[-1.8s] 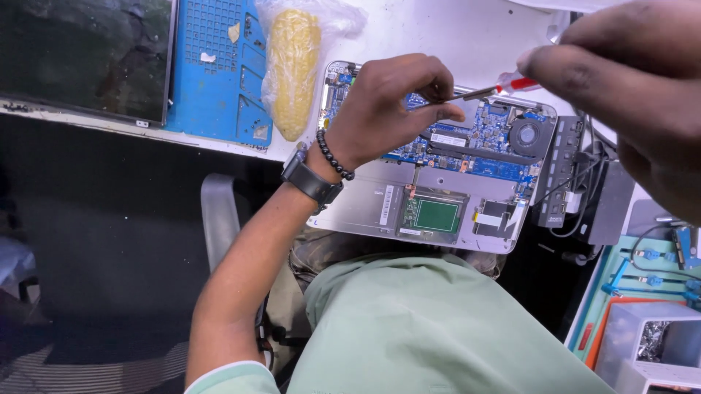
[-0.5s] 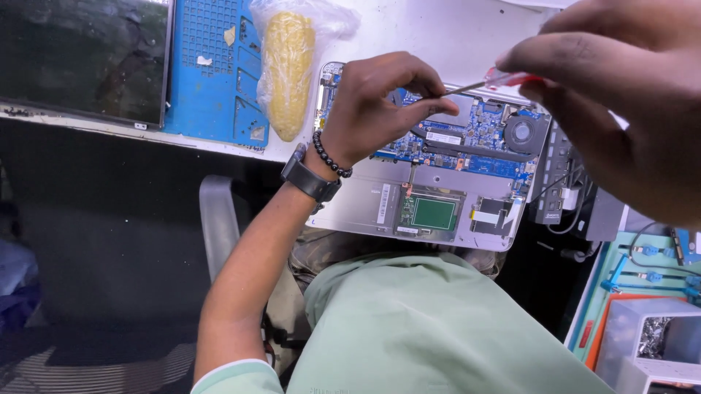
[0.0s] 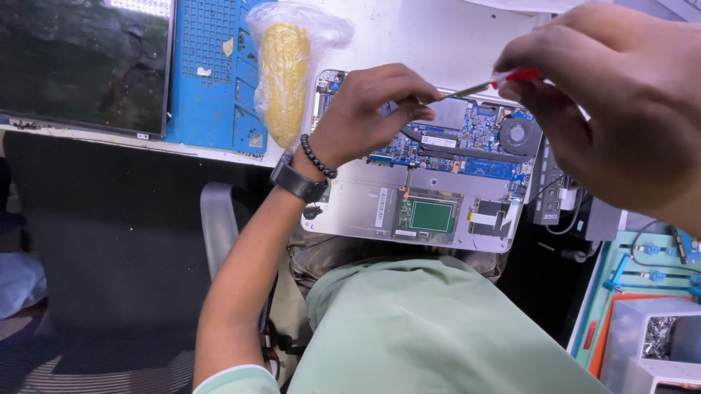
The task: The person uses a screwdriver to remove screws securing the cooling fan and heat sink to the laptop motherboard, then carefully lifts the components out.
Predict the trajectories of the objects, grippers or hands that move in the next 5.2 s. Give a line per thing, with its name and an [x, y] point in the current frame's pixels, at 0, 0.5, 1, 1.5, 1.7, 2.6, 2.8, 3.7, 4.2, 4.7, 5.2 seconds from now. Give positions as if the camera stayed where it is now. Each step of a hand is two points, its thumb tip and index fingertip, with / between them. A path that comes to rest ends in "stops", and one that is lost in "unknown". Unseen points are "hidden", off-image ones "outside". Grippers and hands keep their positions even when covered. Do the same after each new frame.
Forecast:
red-handled screwdriver: [497, 81] [485, 78] [486, 75] [498, 59] [501, 59] [554, 112] [567, 129] [566, 178] [565, 202] [568, 173] [584, 189]
left hand: [433, 109]/[439, 94] [424, 114]/[420, 100] [394, 100]/[401, 85] [374, 110]/[394, 94] [373, 111]/[395, 96] [282, 137]/[269, 123] [250, 129]/[240, 108] [390, 152]/[397, 138] [415, 125]/[426, 118] [517, 149]/[535, 119] [529, 144]/[543, 109]
right hand: [510, 69]/[507, 63] [478, 94]/[513, 26] [474, 87]/[502, 55] [508, 63]/[514, 27] [510, 61]/[516, 28] [584, 121]/[597, 79] [578, 145]/[608, 100] unknown

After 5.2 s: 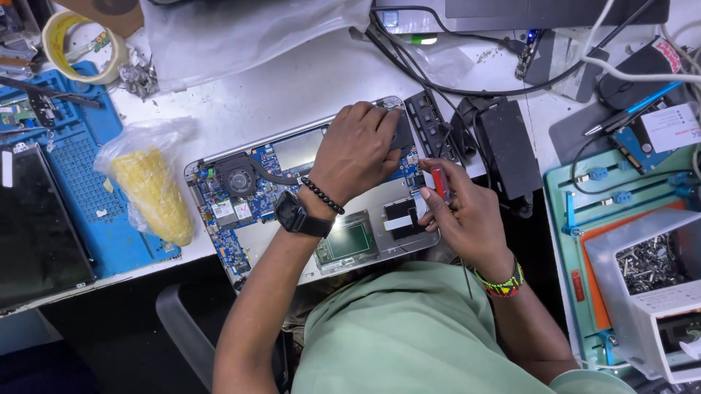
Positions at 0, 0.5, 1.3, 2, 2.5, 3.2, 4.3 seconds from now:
red-handled screwdriver: [441, 188] [449, 188] [443, 187] [432, 158] [404, 112] [394, 103] [392, 101]
black dual-fan heat sink assembly: [298, 181] [298, 181] [298, 181] [298, 181] [298, 181] [322, 182] [330, 181]
left hand: [399, 151]/[395, 114] [395, 155]/[395, 120] [394, 156]/[391, 122] [343, 206]/[338, 183] [293, 234]/[283, 218] [286, 230]/[279, 213] [277, 229]/[267, 214]
right hand: [426, 191]/[425, 162] [434, 188]/[432, 163] [428, 190]/[427, 162] [428, 165]/[419, 123] [389, 152]/[385, 120] [383, 155]/[388, 119] [382, 154]/[385, 115]

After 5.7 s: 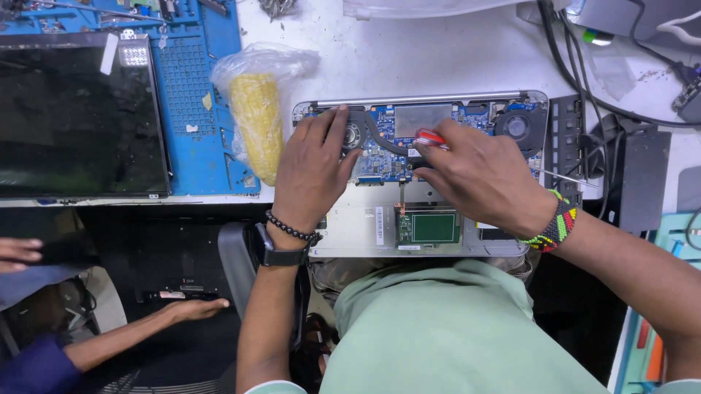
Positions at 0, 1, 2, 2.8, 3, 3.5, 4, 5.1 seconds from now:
red-handled screwdriver: [435, 140] [461, 145] [457, 139] [399, 133] [385, 127] [392, 118] stops
black dual-fan heat sink assembly: [405, 151] [405, 151] [415, 159] [375, 138] [372, 134] [380, 134] stops
left hand: [359, 152]/[344, 108] [365, 136]/[345, 98] [362, 141]/[331, 108] [335, 136]/[293, 79] [316, 138]/[301, 86] [328, 140]/[315, 100] [322, 132]/[322, 109] [317, 152]/[322, 113]
right hand: [418, 175]/[432, 149] [437, 183]/[454, 156] [433, 181]/[447, 149] [389, 163]/[395, 144] [373, 155]/[380, 139] [375, 141]/[377, 134] [365, 138]/[378, 128] [374, 141]/[376, 132]

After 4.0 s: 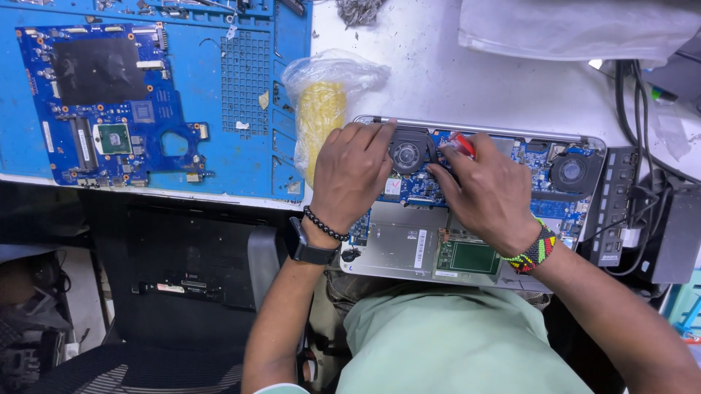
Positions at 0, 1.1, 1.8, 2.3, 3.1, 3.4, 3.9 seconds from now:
red-handled screwdriver: [464, 146] [465, 148] [452, 137] [459, 138] [463, 136] [464, 138] [457, 123]
black dual-fan heat sink assembly: [432, 155] [435, 153] [432, 152] [434, 154] [437, 153] [434, 153] [452, 159]
left hand: [386, 149]/[391, 126] [380, 170]/[393, 131] [376, 176]/[393, 141] [374, 172]/[390, 132] [386, 153]/[388, 125] [383, 155]/[389, 130] [313, 133]/[302, 109]
right hand: [434, 163]/[444, 153] [438, 165]/[440, 156] [431, 162]/[436, 146] [434, 159]/[440, 149] [434, 161]/[439, 147] [432, 159]/[439, 146] [422, 161]/[426, 128]

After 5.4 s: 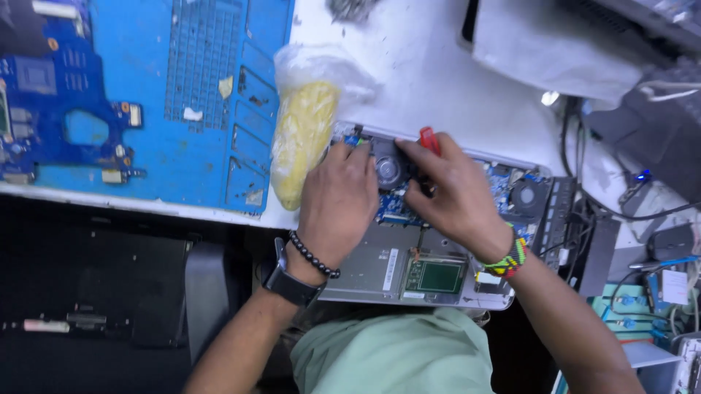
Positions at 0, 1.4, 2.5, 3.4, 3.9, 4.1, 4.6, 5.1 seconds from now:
red-handled screwdriver: [429, 141] [419, 145] [433, 132] [428, 130] [428, 127] [432, 136] [693, 243] [529, 216]
black dual-fan heat sink assembly: [405, 177] [405, 180] [418, 183] [417, 178] [416, 177] [416, 178] [474, 211] [475, 212]
left hand: [373, 158]/[367, 147] [373, 163]/[369, 156] [371, 161]/[369, 147] [370, 167]/[369, 145] [367, 163]/[370, 145] [370, 164]/[372, 147] [407, 197]/[416, 148] [397, 181]/[429, 162]
right hand: [413, 185]/[401, 143] [384, 199]/[392, 153] [399, 198]/[401, 144] [382, 188]/[392, 134] [383, 186]/[396, 136] [389, 191]/[404, 137] [614, 240]/[622, 207] [497, 230]/[504, 203]

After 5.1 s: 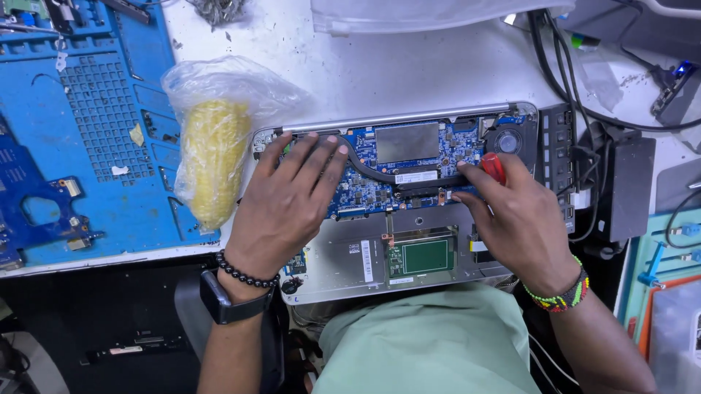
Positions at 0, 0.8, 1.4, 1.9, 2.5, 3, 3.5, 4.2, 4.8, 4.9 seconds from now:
red-handled screwdriver: [493, 170] [493, 175] [492, 186] [618, 186] [547, 127] [543, 121] [547, 102] [566, 102] [620, 60] [618, 67]
black dual-fan heat sink assembly: [419, 185] [420, 185] [423, 187] [424, 186] [426, 185] [426, 184] [426, 186] [428, 183] [433, 173] [433, 174]
left hand: [316, 177]/[344, 148] [327, 192]/[372, 164] [357, 179]/[390, 166] [357, 178]/[390, 168] [367, 182]/[392, 167] [370, 181]/[392, 167] [370, 180]/[392, 167] [367, 175]/[390, 167] [358, 163]/[387, 155] [357, 163]/[387, 156]
right hand: [459, 195]/[462, 162] [468, 183]/[467, 168] [479, 181]/[470, 170] [535, 194]/[564, 161] [525, 182]/[537, 114] [516, 183]/[528, 121] [516, 187]/[530, 112] [525, 181]/[535, 108] [561, 169]/[564, 82] [564, 174]/[558, 88]

